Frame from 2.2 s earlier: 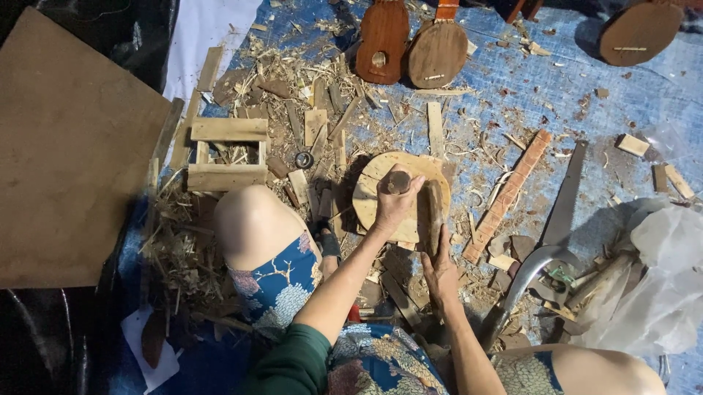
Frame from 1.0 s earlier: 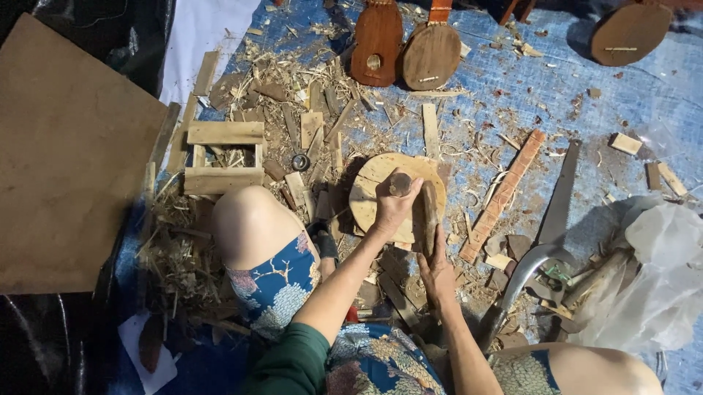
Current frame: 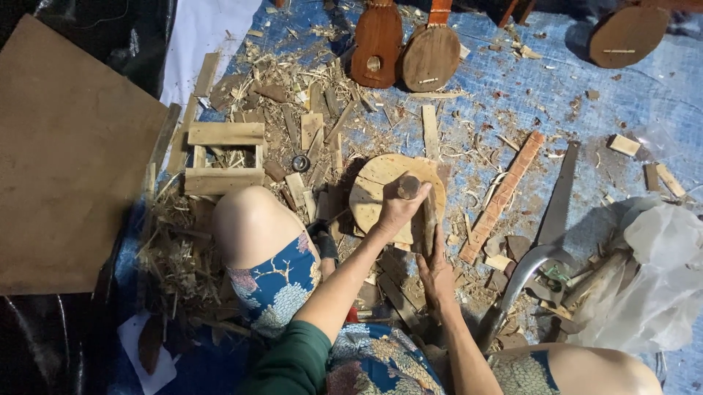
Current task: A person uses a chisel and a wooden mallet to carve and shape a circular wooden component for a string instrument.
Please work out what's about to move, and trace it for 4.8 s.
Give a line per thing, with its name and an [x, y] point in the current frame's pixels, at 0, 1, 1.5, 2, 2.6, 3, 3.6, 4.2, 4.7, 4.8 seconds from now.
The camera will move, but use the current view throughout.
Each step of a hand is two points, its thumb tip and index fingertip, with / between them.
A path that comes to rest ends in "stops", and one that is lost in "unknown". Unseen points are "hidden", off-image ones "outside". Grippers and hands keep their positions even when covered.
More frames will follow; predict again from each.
wooden-handled chisel: [408, 190] [425, 195] [423, 199] [440, 230] [437, 251] [369, 185] [424, 235] [427, 251] [423, 245] [422, 232]
wooden stick mallet: [431, 228] [468, 191] [453, 206] [443, 232] [443, 227] [439, 235] [442, 227] stops
left hand: [431, 186]/[421, 192] [441, 200]/[442, 193] [437, 199]/[437, 192] [455, 241]/[459, 234] [462, 256]/[454, 256] [387, 171]/[379, 177] [443, 228]/[432, 234] [450, 254]/[438, 256] [443, 246]/[437, 246] [440, 233]/[430, 231]
right hand: [414, 257]/[437, 224] [462, 248]/[494, 200] [448, 246]/[480, 202] [430, 259]/[443, 252] [433, 264]/[432, 264] [420, 260]/[447, 232] [424, 261]/[444, 235] [420, 252]/[427, 245] [429, 266]/[438, 252] [424, 259]/[457, 236]

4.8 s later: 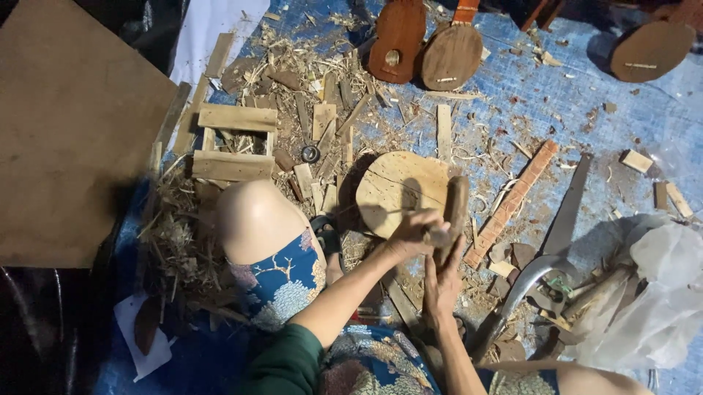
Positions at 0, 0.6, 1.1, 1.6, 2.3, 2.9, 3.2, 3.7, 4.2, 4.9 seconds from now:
wooden-handled chisel: [429, 232] [431, 211] [434, 217] [435, 224] [429, 262] [437, 252] [437, 250] [437, 248] [435, 211] [430, 205]
wooden stick mallet: [450, 227] [501, 244] [474, 236] [477, 224] [445, 230] [443, 224] [443, 223] [444, 223] [475, 232] [476, 230]
left hand: [447, 234]/[438, 231] [446, 224]/[449, 214] [444, 223]/[446, 215] [448, 231]/[446, 217] [452, 271]/[443, 272] [461, 250]/[454, 256] [460, 252]/[454, 253] [459, 252]/[449, 249] [452, 212]/[447, 211] [444, 207]/[445, 203]
right hand: [428, 258]/[464, 238] [457, 286]/[503, 259] [456, 289]/[502, 251] [452, 238]/[501, 220] [432, 262]/[446, 239] [429, 264]/[444, 245] [428, 263]/[434, 264] [435, 269]/[431, 261] [447, 257]/[493, 245] [460, 281]/[505, 244]

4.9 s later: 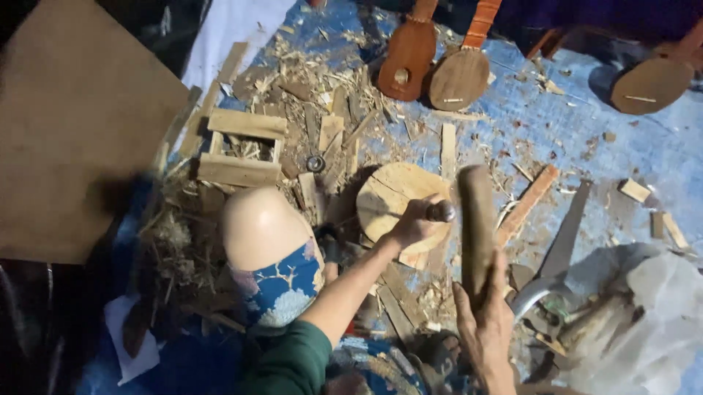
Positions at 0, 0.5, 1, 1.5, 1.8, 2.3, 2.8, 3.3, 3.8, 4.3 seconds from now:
wooden-handled chisel: [432, 213] [435, 222] [432, 263] [434, 263] [436, 253] [333, 193] [364, 223] [355, 209] [356, 216] [357, 202]
wooden stick mallet: [478, 239] [473, 233] [442, 234] [442, 235] [451, 236] [456, 250] stops
round pale wooden disc: [404, 207] [404, 207] [404, 207] [404, 207] [404, 207] [404, 205] [411, 193] [411, 184] [413, 194] [418, 200]
left hand: [445, 215]/[446, 211] [451, 225]/[449, 219] [449, 268]/[446, 266] [456, 264]/[445, 266] [444, 244]/[438, 249] [347, 180]/[342, 184] [371, 203]/[364, 204] [368, 191]/[360, 188] [367, 203]/[362, 198] [369, 196]/[365, 192]
right hand: [460, 289]/[506, 254] [449, 248]/[497, 230] [426, 274]/[436, 266] [426, 279]/[432, 275] [430, 273]/[449, 263] [436, 256]/[475, 246] [441, 253]/[481, 246] [438, 255]/[476, 246] stops

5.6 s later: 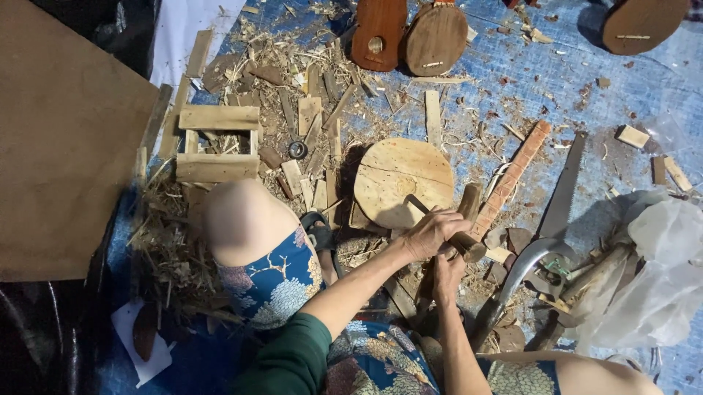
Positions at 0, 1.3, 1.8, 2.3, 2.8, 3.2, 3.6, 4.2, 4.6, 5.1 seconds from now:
wooden-handled chisel: [446, 228] [437, 197] [422, 180] [427, 170] [418, 163] [445, 213] [439, 243] [437, 201] [435, 191] [429, 190]
wooden stick mallet: [464, 216] [465, 228] [458, 200] [474, 179] [475, 191] [438, 226] [439, 217] [544, 253] [525, 231] [498, 219]
left hand: [458, 239]/[463, 236] [453, 200]/[452, 199] [433, 180]/[435, 177] [444, 175]/[439, 175] [423, 164]/[421, 168] [455, 217]/[460, 212] [456, 245]/[453, 248] [459, 207]/[450, 204] [449, 196]/[449, 187] [444, 200]/[444, 193]
right hand: [435, 246]/[445, 245] [444, 241]/[489, 227] [453, 241]/[490, 197] [462, 237]/[510, 198] [443, 223]/[493, 188] [423, 246]/[445, 231] [423, 265]/[427, 272] [479, 265]/[551, 272] [471, 277]/[528, 251] [464, 272]/[518, 239]

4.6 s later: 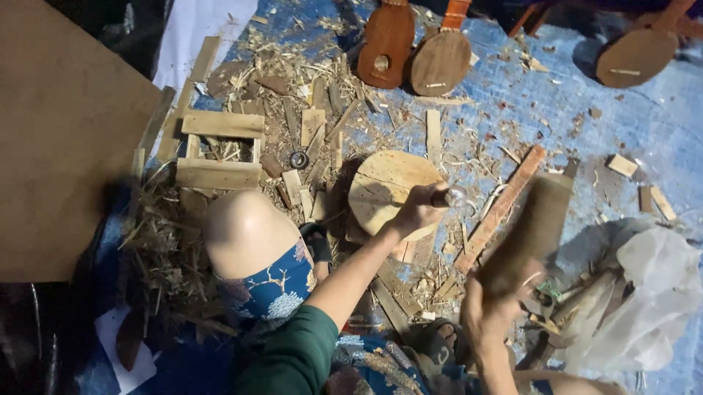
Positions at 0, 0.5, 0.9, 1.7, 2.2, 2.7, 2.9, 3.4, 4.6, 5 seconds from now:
wooden-handled chisel: [437, 199] [432, 198] [438, 206] [430, 230] [360, 169] [375, 163] [366, 168] [362, 162] [392, 157] [396, 160]
wooden stick mallet: [527, 241] [502, 229] [473, 225] [438, 228] [437, 232] [434, 233] [435, 234] [435, 232] [399, 133] [388, 133]
left hand: [451, 205]/[451, 196] [446, 209]/[447, 201] [452, 206]/[444, 211] [449, 238]/[444, 231] [383, 158]/[376, 167] [394, 166]/[380, 160] [386, 154]/[375, 154] [369, 138]/[354, 137] [407, 146]/[403, 143] [409, 156]/[404, 148]
right hand: [472, 284]/[530, 261] [467, 279]/[521, 249] [450, 242]/[496, 228] [422, 260]/[435, 253] [420, 261]/[449, 235] [417, 261]/[446, 234] [416, 260]/[445, 232] [416, 260]/[446, 233] [419, 156]/[412, 112] [411, 164]/[401, 112]

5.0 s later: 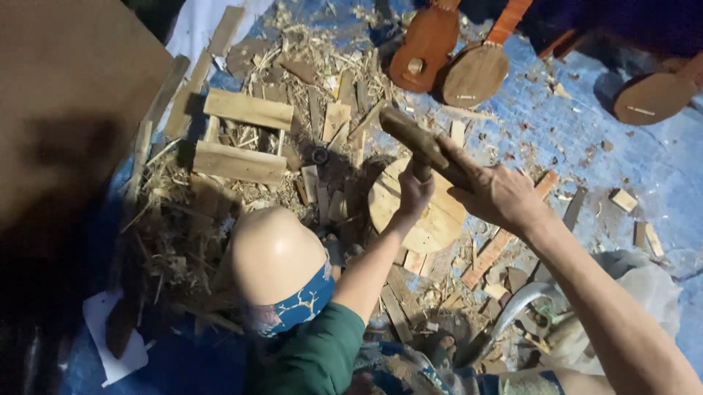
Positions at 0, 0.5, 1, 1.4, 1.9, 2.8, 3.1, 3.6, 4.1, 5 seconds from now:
wooden-handled chisel: [421, 172] [401, 163] [366, 181] [387, 178] [392, 177] [423, 175] [425, 182] [397, 168] [369, 193] [404, 167]
wooden stick mallet: [432, 151] [468, 169] [492, 282] [484, 282] [482, 285] [466, 149] [463, 166] [508, 233] [481, 269] [453, 273]
left hand: [435, 170]/[431, 161] [412, 158]/[409, 156] [358, 159]/[353, 164] [387, 152]/[384, 160] [396, 151]/[395, 167] [438, 173]/[436, 173] [440, 183]/[441, 178] [413, 153]/[407, 153] [355, 167]/[351, 178] [423, 155]/[406, 152]
right hand: [452, 188]/[450, 132] [454, 200]/[483, 154] [476, 294]/[510, 282] [466, 290]/[502, 280] [465, 291]/[502, 282] [470, 214]/[487, 154] [467, 221]/[484, 166] [482, 234]/[527, 213] [469, 266]/[501, 259] [445, 271]/[470, 263]

